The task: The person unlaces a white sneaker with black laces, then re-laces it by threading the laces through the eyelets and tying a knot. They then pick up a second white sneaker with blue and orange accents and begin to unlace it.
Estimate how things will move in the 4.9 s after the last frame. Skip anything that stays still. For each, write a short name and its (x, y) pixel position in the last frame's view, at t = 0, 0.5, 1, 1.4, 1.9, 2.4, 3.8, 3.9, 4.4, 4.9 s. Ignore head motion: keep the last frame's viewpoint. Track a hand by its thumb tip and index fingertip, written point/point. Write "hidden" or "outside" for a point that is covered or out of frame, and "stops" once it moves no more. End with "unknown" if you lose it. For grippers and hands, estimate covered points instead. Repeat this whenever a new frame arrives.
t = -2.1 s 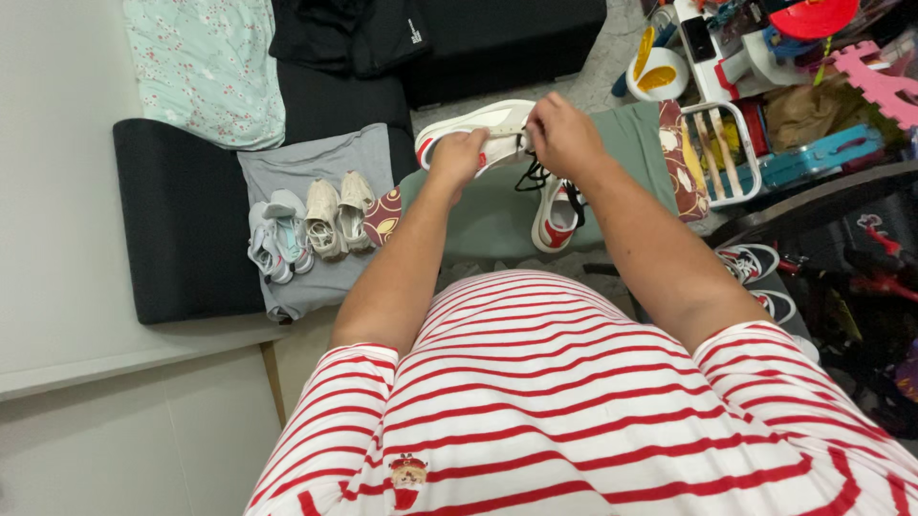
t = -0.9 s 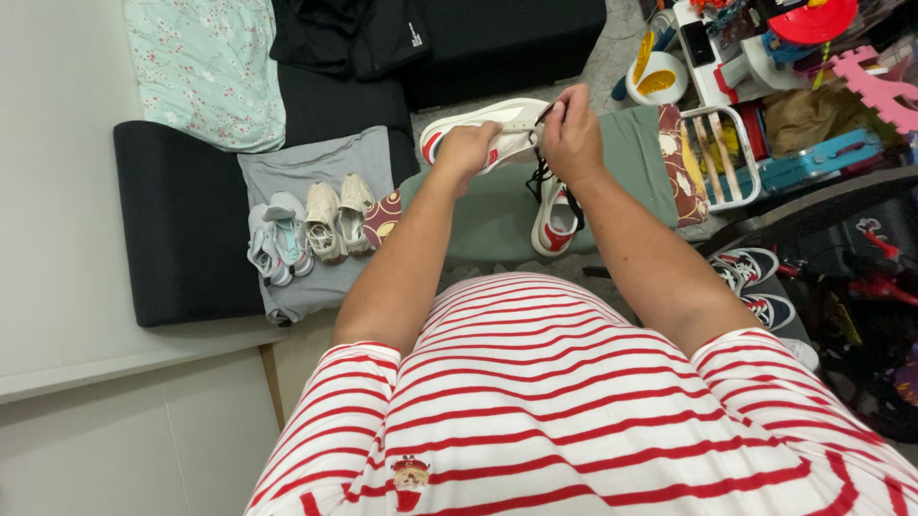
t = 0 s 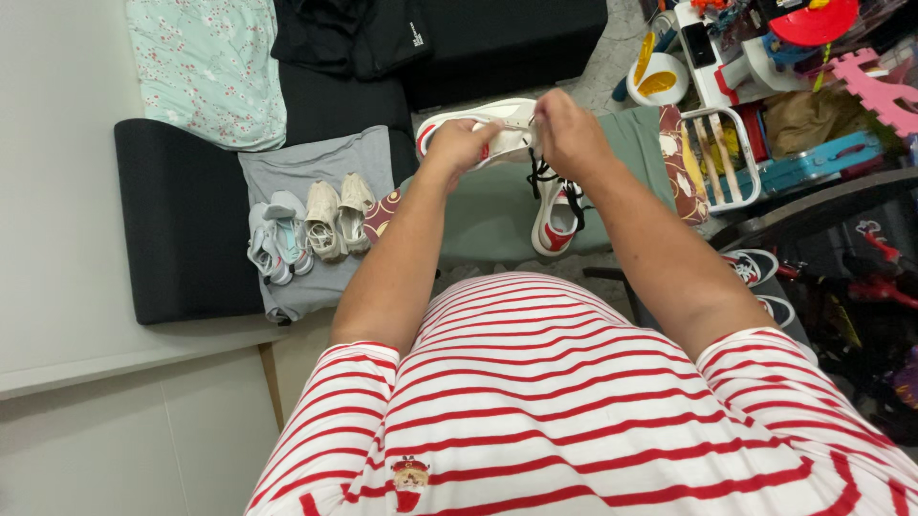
white sneaker with red heel: (493, 129) (493, 117) (489, 125) (481, 124) (457, 186) (463, 197) stops
black shoelace: (536, 165) (532, 150) (528, 164) (526, 163) (514, 162) (520, 166) (520, 135) (523, 135) (487, 119) (485, 175)
left hand: (497, 124)/(495, 140) (482, 115)/(487, 122) (480, 124)/(485, 128) (482, 138)/(471, 127) (456, 189)/(446, 183) (508, 164)/(497, 123) (532, 94)/(535, 115) (538, 80)/(547, 98) (446, 115)/(439, 126) (492, 172)/(480, 147)
right hand: (539, 114)/(539, 110) (526, 137)/(536, 128) (532, 137)/(536, 133) (525, 140)/(529, 139) (525, 102)/(533, 119) (540, 77)/(526, 102) (562, 87)/(560, 89) (537, 100)/(532, 96) (521, 109)/(519, 117) (479, 150)/(472, 145)

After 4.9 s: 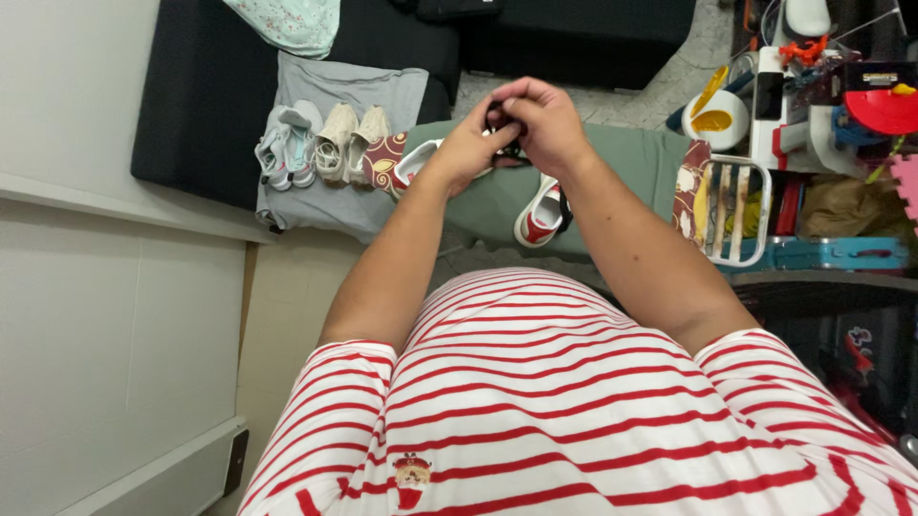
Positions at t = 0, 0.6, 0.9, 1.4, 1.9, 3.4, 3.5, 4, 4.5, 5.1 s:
white sneaker with red heel: (544, 208) (544, 208) (544, 208) (544, 208) (544, 208) (544, 208) (544, 208) (544, 208) (574, 160) (563, 147)
black shoelace: (505, 132) (432, 130) (433, 126) (438, 146) (439, 142) (460, 127) (458, 132) (472, 134) (432, 142) (432, 142)
black shoelace: (564, 209) (564, 209) (564, 209) (564, 209) (564, 209) (564, 209) (564, 209) (564, 209) (564, 209) (586, 116)
left hand: (512, 132)/(509, 103) (427, 127)/(440, 115) (442, 143)/(447, 121) (445, 153)/(448, 134) (451, 169)/(463, 157) (458, 154)/(461, 151) (455, 143)/(459, 141) (471, 137)/(477, 135) (537, 158)/(541, 161) (561, 168)/(567, 174)
right hand: (507, 104)/(501, 96) (465, 127)/(454, 118) (466, 128)/(457, 117) (465, 153)/(461, 142) (444, 194)/(473, 187) (471, 156)/(478, 158) (469, 168)/(477, 170) (478, 160)/(486, 156) (576, 190)/(614, 172) (555, 192)/(567, 192)

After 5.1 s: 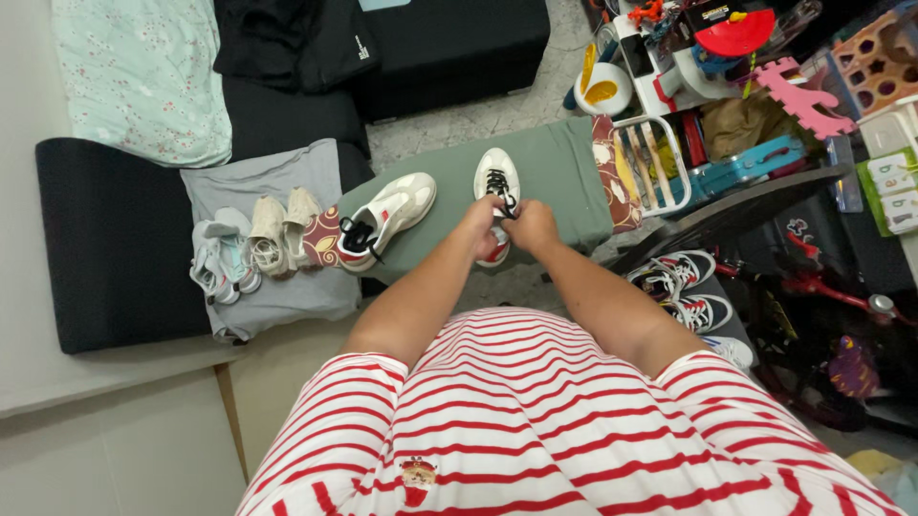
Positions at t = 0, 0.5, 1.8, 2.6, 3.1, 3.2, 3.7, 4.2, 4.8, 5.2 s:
white sneaker with red heel: (495, 201) (492, 199) (514, 128) (517, 128) (506, 143) (508, 144) (509, 143) (507, 145) (502, 151) (524, 147)
black shoelace: (501, 193) (504, 192) (515, 177) (551, 255) (526, 225) (523, 221) (581, 294) (533, 234) (617, 257) (571, 190)
left hand: (503, 202)/(510, 204) (490, 193)/(503, 196) (488, 157)/(498, 151) (497, 148)/(513, 168) (489, 151)/(495, 182) (494, 152)/(494, 186) (475, 134)/(489, 159) (496, 142)/(493, 172) (482, 137)/(490, 158) (502, 157)/(508, 161)
right hand: (505, 225)/(517, 221) (499, 230)/(511, 230) (519, 199)/(515, 195) (524, 162)/(523, 150) (513, 172)/(521, 180) (512, 170)/(519, 177) (559, 186)/(553, 195) (516, 160)/(527, 160) (634, 129)/(632, 145) (572, 134)/(585, 95)

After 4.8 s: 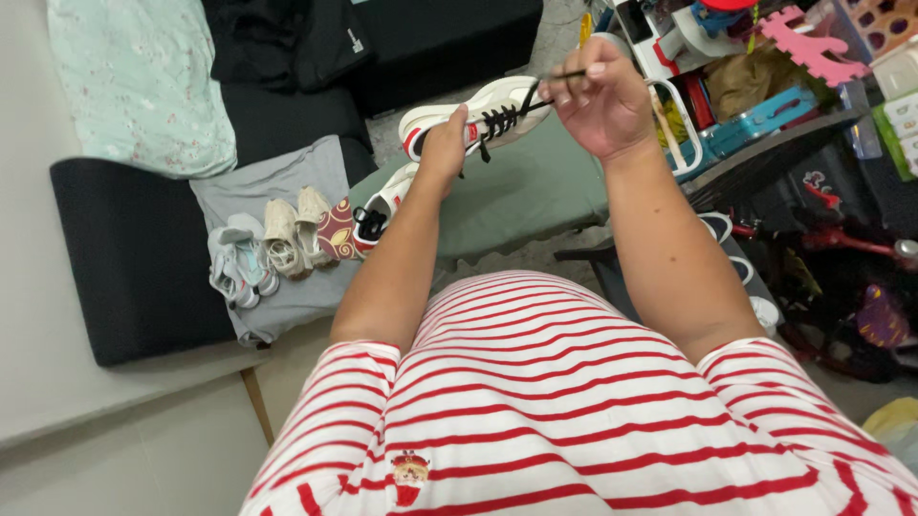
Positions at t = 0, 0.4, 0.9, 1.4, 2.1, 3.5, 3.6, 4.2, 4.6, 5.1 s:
white sneaker with red heel: (480, 120) (502, 114) (506, 114) (509, 99) (494, 100) (507, 106) (507, 102) stops
black shoelace: (514, 113) (509, 105) (504, 116) (498, 103) (502, 97) (515, 106) (515, 99) (523, 103) (527, 100) (523, 107)
left hand: (459, 108)/(471, 130) (482, 127)/(489, 131) (493, 137)/(499, 129) (488, 104)/(498, 115) (484, 123)/(486, 117) (505, 139)/(501, 124) (506, 137)/(502, 123) (515, 134)/(508, 121) stops
right hand: (596, 73)/(597, 90) (544, 92)/(552, 52) (520, 130)/(518, 125) (503, 137)/(503, 110) (527, 85)/(527, 87) (528, 105)/(548, 118) (532, 89)/(546, 89) (530, 103)/(538, 102) (533, 98)/(529, 78) (512, 121)/(523, 113)

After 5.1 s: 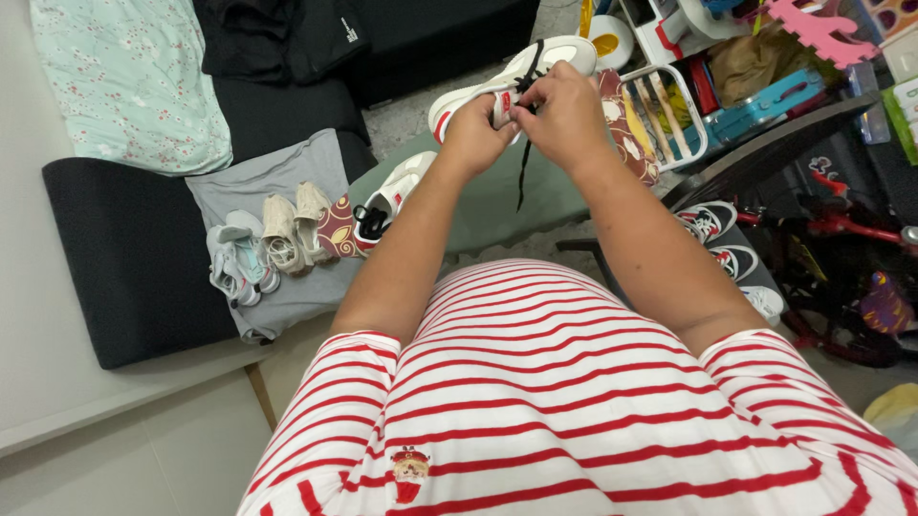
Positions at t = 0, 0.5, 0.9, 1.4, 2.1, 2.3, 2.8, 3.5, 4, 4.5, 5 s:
white sneaker with red heel: (511, 87) (504, 72) (499, 74) (493, 65) (524, 77) (530, 71) (530, 83) (512, 138) (517, 137) (520, 143) (510, 121)
black shoelace: (526, 97) (508, 87) (489, 101) (490, 89) (527, 88) (488, 131) (520, 109) (513, 150) (517, 141) (520, 152) (517, 125)
left hand: (518, 127)/(509, 108) (495, 104)/(492, 94) (494, 82)/(495, 86) (481, 85)/(486, 75) (514, 103)/(521, 98) (519, 106)/(521, 93) (532, 122)/(532, 105) (529, 157)/(529, 145) (515, 157)/(510, 153) (519, 166)/(511, 160) (505, 149)/(502, 141)
right hand: (515, 111)/(526, 103) (510, 149)/(509, 134) (480, 182)/(487, 164) (507, 147)/(513, 132) (532, 95)/(527, 86) (518, 92)/(504, 72) (542, 81)/(547, 79) (532, 119)/(536, 117) (538, 141)/(535, 140) (525, 139)/(525, 147) (524, 136)/(531, 154)

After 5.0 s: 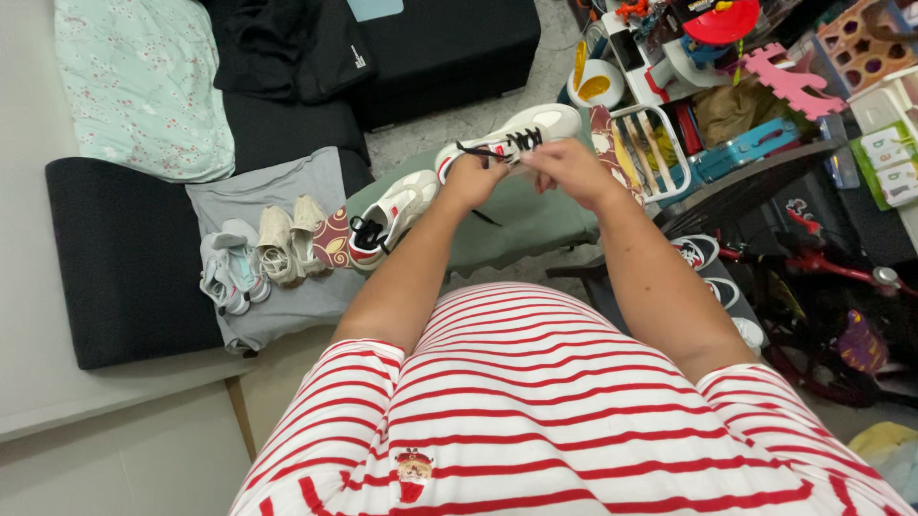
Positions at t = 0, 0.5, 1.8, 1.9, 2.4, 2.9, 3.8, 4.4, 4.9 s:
white sneaker with red heel: (509, 142) (501, 151) (499, 172) (497, 171) (496, 166) (508, 173) (505, 160) stops
black shoelace: (516, 146) (513, 169) (539, 143) (537, 149) (513, 167) (530, 161) (514, 148) (519, 145) (521, 152)
left hand: (504, 169)/(501, 161) (511, 187)/(512, 179) (494, 187)/(491, 181) (495, 186)/(491, 179) (500, 188)/(495, 183) (512, 189)/(511, 186) (496, 166)/(501, 165) (506, 173)/(507, 171) (509, 190)/(505, 183)
right hand: (523, 158)/(529, 175) (523, 148)/(537, 144) (597, 112)/(596, 108) (599, 110)/(596, 109) (514, 161)/(511, 151) (539, 132)/(543, 131) (529, 157)/(530, 152) (523, 160)/(529, 155) (531, 156)/(538, 146)

